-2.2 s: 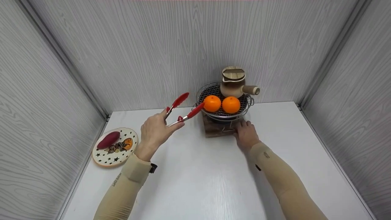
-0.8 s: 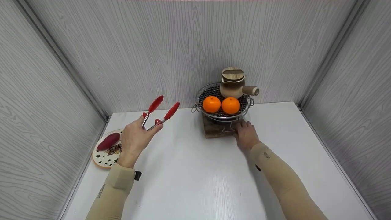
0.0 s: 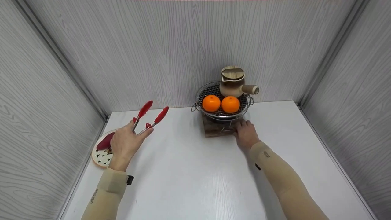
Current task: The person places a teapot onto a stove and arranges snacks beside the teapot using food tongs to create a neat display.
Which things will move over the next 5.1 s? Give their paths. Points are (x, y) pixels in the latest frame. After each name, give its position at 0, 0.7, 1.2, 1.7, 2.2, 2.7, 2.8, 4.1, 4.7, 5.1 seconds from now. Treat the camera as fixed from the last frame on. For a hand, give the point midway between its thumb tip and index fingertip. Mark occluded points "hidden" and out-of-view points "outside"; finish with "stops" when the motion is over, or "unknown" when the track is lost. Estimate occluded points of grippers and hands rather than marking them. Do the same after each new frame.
red-tipped metal tongs: (144, 123) (139, 129) (133, 133) (126, 135) (118, 138) (112, 141) (111, 142) (102, 151) (102, 153) (104, 153)
left hand: (141, 122) (139, 134) (132, 133) (125, 138) (119, 141) (112, 145) (110, 145) (102, 154) stops

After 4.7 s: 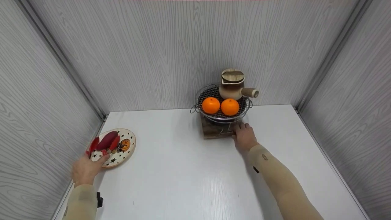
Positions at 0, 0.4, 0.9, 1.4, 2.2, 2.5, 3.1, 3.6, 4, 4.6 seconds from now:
red-tipped metal tongs: (99, 153) (101, 154) (102, 153) (103, 151) (108, 145) (110, 143) (115, 139) (119, 135) (124, 133) (130, 131)
purple sweet potato: (108, 141) (108, 143) (111, 142) (112, 140) (117, 133) (119, 131) (124, 126) (128, 123) (134, 120) (141, 118)
left hand: (100, 156) (102, 157) (103, 159) (102, 150) (109, 147) (111, 145) (115, 140) (118, 134) (123, 132) (129, 130)

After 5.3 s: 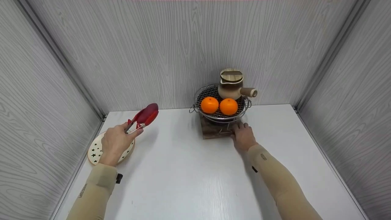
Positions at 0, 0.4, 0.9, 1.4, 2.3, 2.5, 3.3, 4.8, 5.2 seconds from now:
red-tipped metal tongs: (136, 125) (138, 123) (141, 118) (144, 113) (151, 107) (153, 106) (163, 102) (182, 97) (188, 97)
purple sweet potato: (147, 113) (150, 111) (153, 107) (157, 102) (164, 96) (165, 95) (176, 92) (193, 90) (198, 90)
left hand: (135, 126) (137, 124) (140, 119) (143, 113) (151, 110) (152, 109) (162, 105) (180, 101) (185, 101)

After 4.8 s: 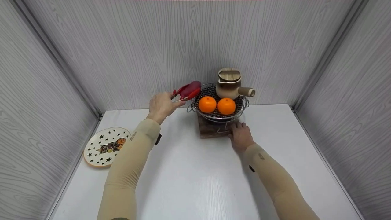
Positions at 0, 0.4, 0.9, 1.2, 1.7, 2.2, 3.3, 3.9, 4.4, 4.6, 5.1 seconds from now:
red-tipped metal tongs: (180, 96) (186, 96) (190, 96) (191, 97) (192, 97) (193, 95) (185, 95) (178, 94) (167, 98) (163, 100) (159, 107)
purple sweet potato: (191, 89) (195, 90) (200, 90) stops
left hand: (177, 101) (182, 100) (187, 100) (188, 101) (189, 101) (189, 99) (182, 99) (176, 97) (165, 103) (163, 105) (157, 108)

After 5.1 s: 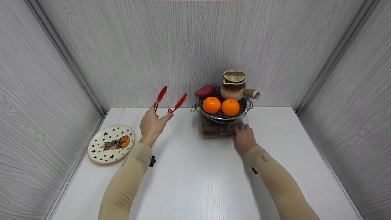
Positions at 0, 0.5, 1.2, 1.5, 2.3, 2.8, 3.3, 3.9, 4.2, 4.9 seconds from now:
red-tipped metal tongs: (164, 106) (163, 113) (163, 126) (162, 129) (161, 133) stops
left hand: (162, 107) (160, 114) (159, 126) (159, 129) (158, 134) (158, 135) (159, 137) (160, 140) stops

